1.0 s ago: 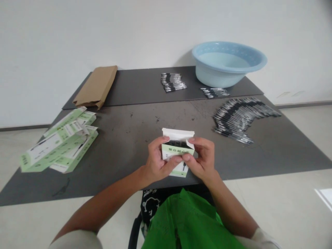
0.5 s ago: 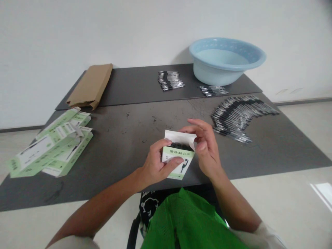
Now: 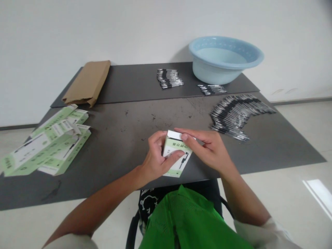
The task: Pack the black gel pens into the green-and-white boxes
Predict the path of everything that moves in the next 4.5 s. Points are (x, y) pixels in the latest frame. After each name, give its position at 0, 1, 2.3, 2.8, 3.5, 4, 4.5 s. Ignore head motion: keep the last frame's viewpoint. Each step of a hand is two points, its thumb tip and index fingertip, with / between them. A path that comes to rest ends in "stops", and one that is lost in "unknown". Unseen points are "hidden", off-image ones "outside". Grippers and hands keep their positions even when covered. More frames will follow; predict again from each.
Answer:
green-and-white pen box: (177, 155) (177, 161) (97, 149) (104, 144) (96, 161) stops
green-and-white pen box: (37, 147) (37, 147) (37, 147) (37, 147) (37, 147) (44, 145) (70, 160)
left hand: (182, 155)/(168, 134) (183, 158)/(174, 134) (102, 134)/(99, 125) (111, 142)/(112, 133) (55, 152)/(34, 139) (55, 146)/(32, 131) (117, 162)/(98, 131)
right hand: (182, 139)/(174, 133) (185, 152)/(173, 138) (179, 142)/(183, 123) (233, 140)/(234, 131) (236, 145)/(221, 143) (238, 142)/(225, 141) (227, 138)/(225, 134)

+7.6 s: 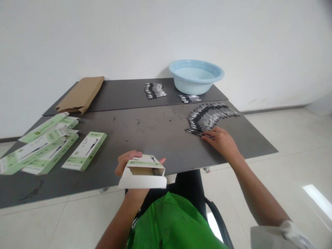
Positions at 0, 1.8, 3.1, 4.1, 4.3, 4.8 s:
green-and-white pen box: hidden hidden (162, 177) (156, 171) (158, 170) (170, 161)
black gel pen: hidden (204, 207) (178, 191) hidden hidden hidden
black gel pen: hidden (193, 147) (193, 147) (200, 138) (201, 138) (240, 139)
right hand: (204, 136)/(203, 133) (180, 194)/(173, 185) (182, 195)/(173, 182) (203, 139)/(201, 139) (203, 142)/(202, 141) (217, 142)/(216, 143)

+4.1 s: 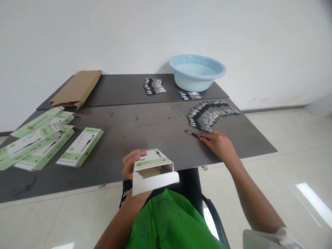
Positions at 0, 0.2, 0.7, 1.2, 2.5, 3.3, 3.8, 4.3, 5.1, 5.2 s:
green-and-white pen box: (153, 169) (155, 169) (167, 159) (168, 163) (161, 180) (163, 159) (165, 161) (162, 161) (165, 158) (167, 159)
black gel pen: (199, 136) (200, 136) (242, 139) (231, 167) hidden hidden hidden hidden hidden hidden
black gel pen: hidden hidden hidden hidden hidden (204, 132) (241, 151) (195, 156) hidden hidden
left hand: (150, 165)/(138, 159) (159, 161)/(140, 159) (160, 157)/(150, 158) (157, 161)/(155, 163) (150, 176)/(145, 170) (152, 160)/(148, 157) (151, 162)/(155, 162) (148, 165)/(152, 165) (153, 161)/(153, 160) (155, 162)/(152, 160)
right hand: (202, 137)/(200, 137) (202, 140)/(201, 140) (217, 141)/(216, 142) (181, 182)/(185, 167) (209, 144)/(209, 140) (204, 133)/(203, 134) (234, 158)/(228, 151) (183, 165)/(180, 158) (183, 161)/(179, 150) (187, 158)/(185, 147)

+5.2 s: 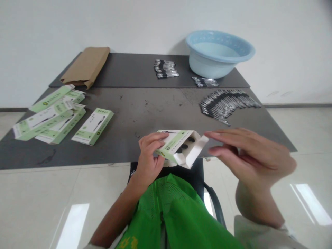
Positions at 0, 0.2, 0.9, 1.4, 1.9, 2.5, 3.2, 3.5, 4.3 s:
green-and-white pen box: (179, 146) (173, 147) (171, 142) (177, 145) (174, 150) (171, 151) (175, 158) (175, 156) (175, 153)
black gel pen: hidden hidden (212, 121) (262, 115) (263, 154) (210, 161) (204, 174) (198, 162) hidden
left hand: (165, 147)/(164, 145) (167, 148)/(157, 144) (163, 143)/(158, 141) (163, 145)/(164, 145) (161, 151)/(162, 152) (157, 152)/(159, 154) (165, 159)/(161, 163) (166, 157)/(163, 161) (164, 153)/(159, 153)

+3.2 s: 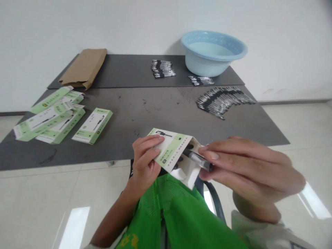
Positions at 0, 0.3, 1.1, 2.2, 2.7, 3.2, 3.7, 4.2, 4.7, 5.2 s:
green-and-white pen box: (172, 151) (172, 149) (172, 147) (165, 140) (171, 142) (171, 147) (168, 148) (171, 153) (171, 151) (172, 154)
black gel pen: (196, 158) (191, 150) hidden hidden hidden hidden hidden hidden hidden hidden
black gel pen: hidden hidden hidden (209, 115) (264, 106) (250, 139) (218, 156) (226, 174) (198, 155) (196, 152)
left hand: (163, 153)/(159, 156) (164, 151)/(161, 154) (162, 148)/(157, 147) (155, 144)/(154, 140) (158, 145)/(157, 143) (157, 149)/(159, 150) (156, 151)/(157, 153) (161, 155)/(158, 156) stops
right hand: (200, 170)/(208, 152) (192, 166)/(195, 152) (221, 148)/(221, 135) (211, 117)/(214, 117) (240, 116)/(231, 114) (207, 151)/(207, 141) (191, 158)/(189, 146) (210, 174)/(219, 143) (194, 167)/(191, 157) (206, 161)/(193, 148)

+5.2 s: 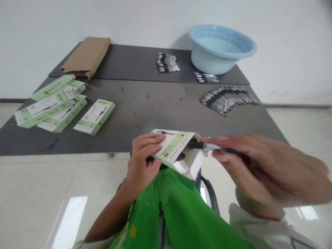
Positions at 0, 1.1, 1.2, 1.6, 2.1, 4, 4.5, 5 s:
green-and-white pen box: (176, 149) (180, 155) (175, 156) (180, 160) (184, 176) (173, 142) (169, 145) (173, 147)
black gel pen: hidden hidden hidden hidden hidden hidden (188, 133) (181, 136)
left hand: (163, 150)/(160, 149) (168, 154)/(163, 151) (170, 157)/(161, 148) (168, 164)/(166, 150) (171, 213)/(194, 156) (173, 153)/(162, 131) (173, 154)/(161, 133) (175, 158)/(162, 137)

